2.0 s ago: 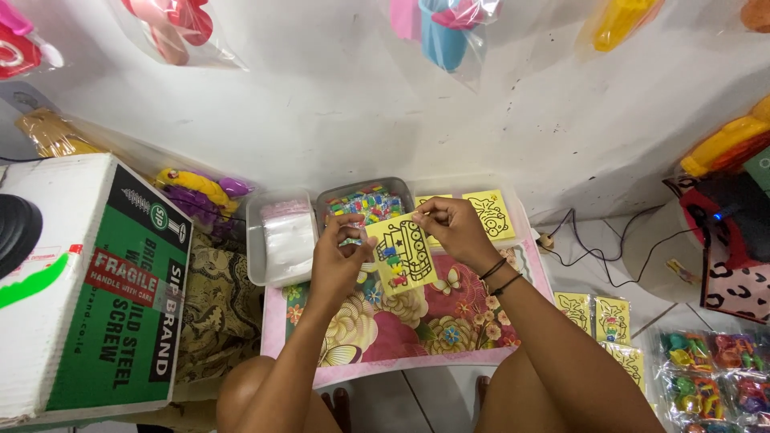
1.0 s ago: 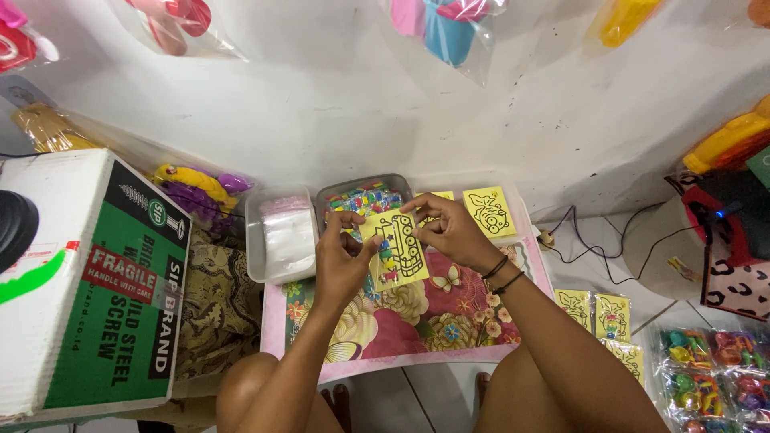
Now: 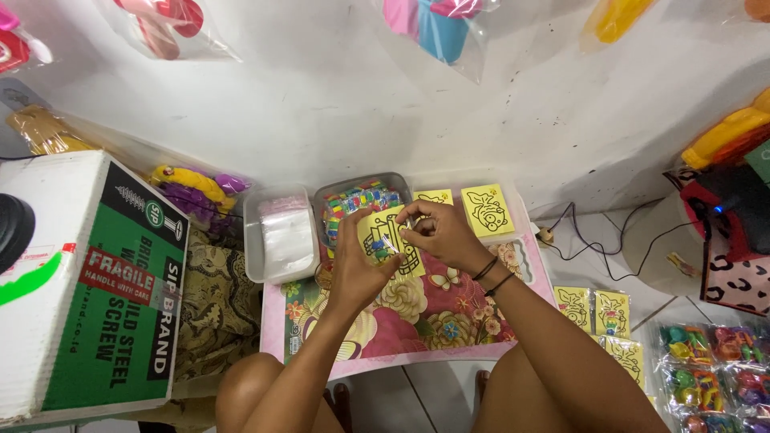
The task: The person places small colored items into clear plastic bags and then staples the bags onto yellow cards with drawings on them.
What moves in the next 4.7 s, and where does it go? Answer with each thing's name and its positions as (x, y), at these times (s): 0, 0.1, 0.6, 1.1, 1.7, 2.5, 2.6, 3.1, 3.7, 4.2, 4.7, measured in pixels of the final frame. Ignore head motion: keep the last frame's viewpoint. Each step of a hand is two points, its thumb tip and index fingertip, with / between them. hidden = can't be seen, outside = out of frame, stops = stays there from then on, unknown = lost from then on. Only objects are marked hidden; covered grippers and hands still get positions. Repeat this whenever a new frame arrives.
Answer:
bagged yellow vehicle card with colored pieces: (391, 245) (391, 246) (398, 236) (424, 217) (427, 244) (434, 284) (434, 286) (439, 275) (531, 249) (634, 358) (621, 429)
left hand: (403, 256)/(373, 207) (404, 255)/(374, 207) (363, 234)/(341, 207) (372, 236)/(362, 209) (391, 252)/(387, 235) (401, 288)/(387, 290) (403, 290)/(388, 294) (396, 296)/(382, 295) (388, 297)/(382, 293) (374, 294)/(372, 285) (351, 289)/(350, 280)
right hand: (404, 235)/(400, 222) (404, 234)/(399, 221) (415, 218)/(415, 199) (434, 205)/(440, 184) (445, 223)/(456, 211) (449, 257)/(454, 236) (449, 259)/(454, 238) (459, 254)/(464, 234) (551, 228)/(556, 220) (662, 363)/(661, 355) outside

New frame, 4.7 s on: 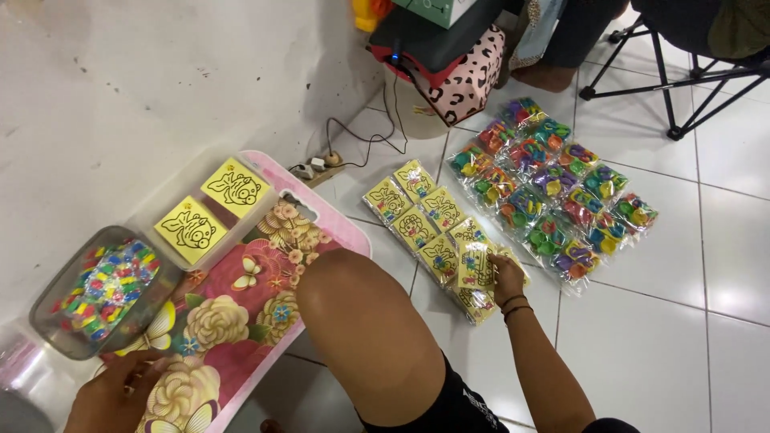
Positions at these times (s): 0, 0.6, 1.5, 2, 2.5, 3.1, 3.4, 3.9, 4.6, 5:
bagged yellow vehicle card with colored pieces: (476, 265) (423, 217) (384, 194) (380, 201) (379, 206) hidden hidden hidden hidden hidden
left hand: (158, 373)/(156, 364) (151, 379)/(145, 376) unknown
right hand: (495, 258)/(492, 254) (438, 205)/(434, 203) (388, 189)/(388, 172) (374, 209)/(374, 189) (376, 192)/(372, 171) (270, 180)/(245, 184) (186, 270)/(185, 260) (253, 308)/(251, 296) (257, 315)/(260, 305) (270, 302)/(267, 290)

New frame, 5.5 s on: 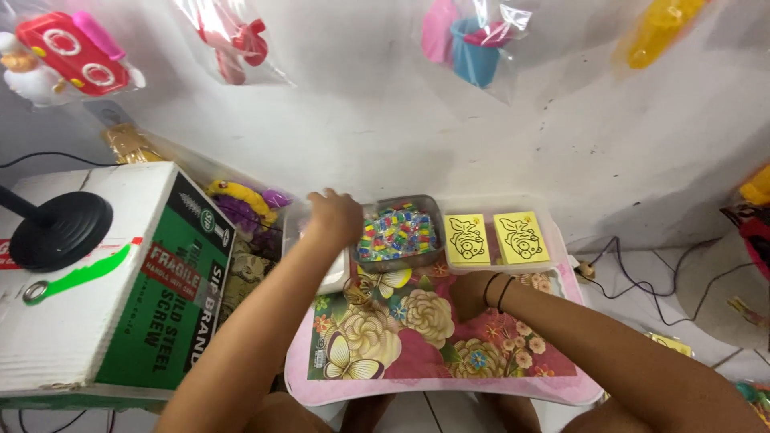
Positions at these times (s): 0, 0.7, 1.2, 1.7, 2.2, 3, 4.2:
clear plastic bag: (340, 235) (451, 261) (440, 267) (439, 269) (438, 268) (438, 262) (449, 270)
left hand: (349, 226)/(346, 219) (416, 272)/(417, 267) (429, 267)/(427, 240) (425, 266)/(424, 264) (422, 257)/(418, 261) (432, 266)/(428, 262) (435, 265)/(427, 262)
right hand: (457, 319)/(465, 314) (461, 247)/(463, 259) (458, 261)/(457, 265) (457, 253)/(457, 252) (456, 260)/(453, 256) (461, 246)/(445, 263) (463, 246)/(460, 272)

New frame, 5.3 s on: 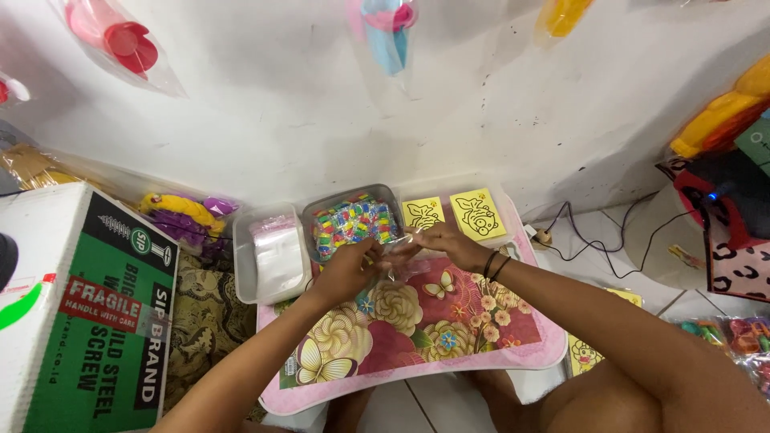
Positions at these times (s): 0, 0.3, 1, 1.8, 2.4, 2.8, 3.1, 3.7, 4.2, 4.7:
yellow card with fish drawing: (476, 213) (476, 213) (476, 213) (454, 196) (437, 218) (438, 229) (435, 243) (434, 240) stops
clear plastic bag: (398, 256) (405, 250) (403, 253) (402, 255) (400, 252) (394, 252) (390, 257) (383, 259) (376, 253) (381, 265)
left hand: (384, 265)/(382, 254) (384, 264)/(382, 254) (385, 262)/(384, 252) (384, 263)/(382, 255) (378, 263)/(376, 255) (375, 261)/(374, 252) (375, 261)/(373, 252) (376, 260)/(370, 247) (373, 252)/(368, 242) (378, 267)/(373, 253)
right hand: (411, 230)/(399, 255) (442, 200)/(432, 222) (462, 233)/(459, 227) (464, 205)/(452, 200) (457, 216)/(444, 193) (449, 220)/(445, 197) (438, 228)/(429, 207) (436, 226)/(431, 209) stops

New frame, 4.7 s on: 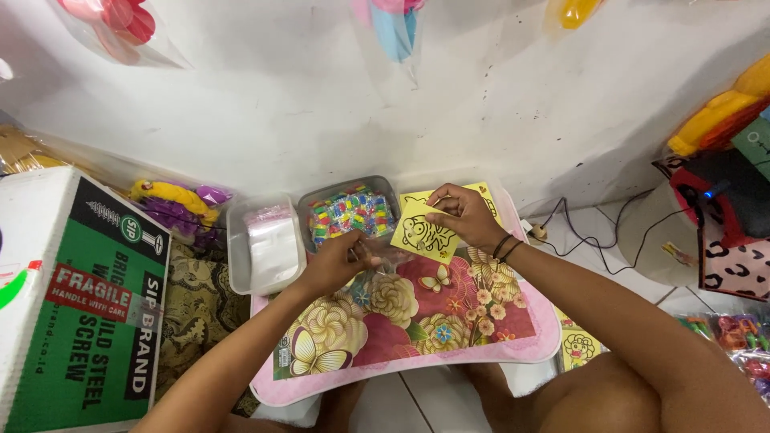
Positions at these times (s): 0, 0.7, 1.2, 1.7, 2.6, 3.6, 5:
yellow card with fish drawing: (427, 232) (437, 228) (432, 251) (434, 258) (436, 267) (431, 265) (436, 234)
clear plastic bag: (377, 260) (382, 268) (376, 279) (380, 280) (387, 283) (385, 278) (380, 251)
left hand: (373, 262)/(368, 248) (371, 265)/(370, 259) (376, 269)/(375, 258) (374, 269)/(378, 252) (372, 286)/(384, 276) (378, 275)/(385, 269) (352, 265)/(352, 262)
right hand: (429, 217)/(429, 203) (437, 212)/(439, 199) (426, 237)/(423, 223) (426, 242)/(421, 229) (424, 253)/(410, 236) (419, 247)/(409, 238) (432, 231)/(430, 189)

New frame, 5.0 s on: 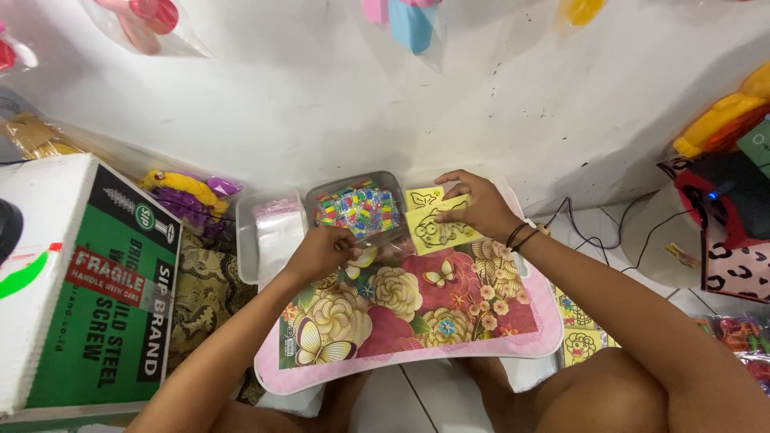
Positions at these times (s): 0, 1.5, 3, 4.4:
yellow card with fish drawing: (442, 226) (438, 223) (416, 234) (407, 271)
clear plastic bag: (385, 242) (378, 232) (411, 235) (410, 271)
left hand: (357, 255)/(357, 252) (352, 249)/(353, 247) (392, 260)/(390, 259) (390, 279)/(386, 292)
right hand: (438, 223)/(437, 181) (449, 216)/(449, 178) (459, 202)/(464, 187) (429, 270)/(450, 252)

